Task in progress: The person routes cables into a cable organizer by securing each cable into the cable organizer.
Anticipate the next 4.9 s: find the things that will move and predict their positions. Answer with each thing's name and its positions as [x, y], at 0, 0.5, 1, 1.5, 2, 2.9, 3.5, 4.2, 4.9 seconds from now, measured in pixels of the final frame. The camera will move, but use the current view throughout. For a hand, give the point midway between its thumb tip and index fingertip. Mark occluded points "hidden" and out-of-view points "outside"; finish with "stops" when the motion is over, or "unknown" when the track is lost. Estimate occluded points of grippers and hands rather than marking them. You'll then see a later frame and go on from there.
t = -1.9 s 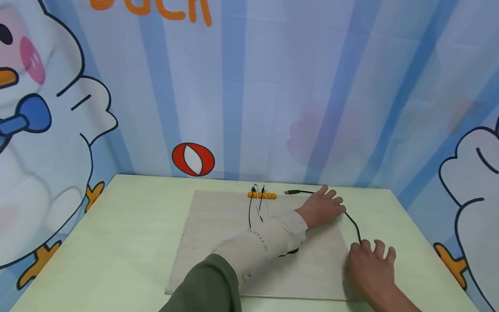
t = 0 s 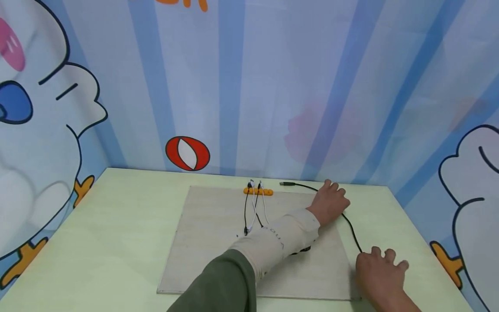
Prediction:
thick black USB cable: [344, 216] [342, 214] [336, 202] [336, 199] [341, 193] [318, 190] [294, 189] [273, 192] [271, 192]
left hand: [333, 202] [335, 198] [328, 190] [326, 189] [328, 184] [307, 182] [286, 183] [266, 182] [265, 185]
right hand: [353, 262] [354, 261] [352, 258] [348, 256] [349, 254] [333, 246] [313, 239] [291, 236] [286, 235]

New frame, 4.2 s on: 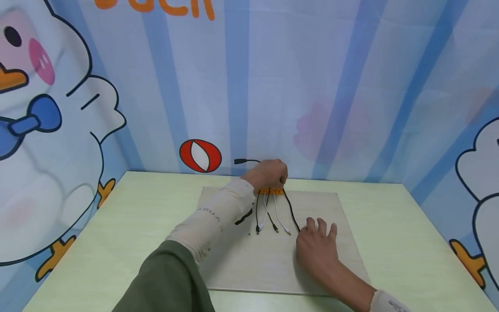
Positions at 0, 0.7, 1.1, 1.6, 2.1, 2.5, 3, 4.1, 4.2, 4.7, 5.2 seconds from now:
left hand: [277, 181] [276, 185] [276, 184] [277, 184] [277, 180] [278, 182] [275, 183] [258, 181] [258, 180] [251, 179] [249, 179]
right hand: [303, 234] [297, 233] [291, 234] [288, 234] [287, 235] [289, 235] [290, 235] [280, 235] stops

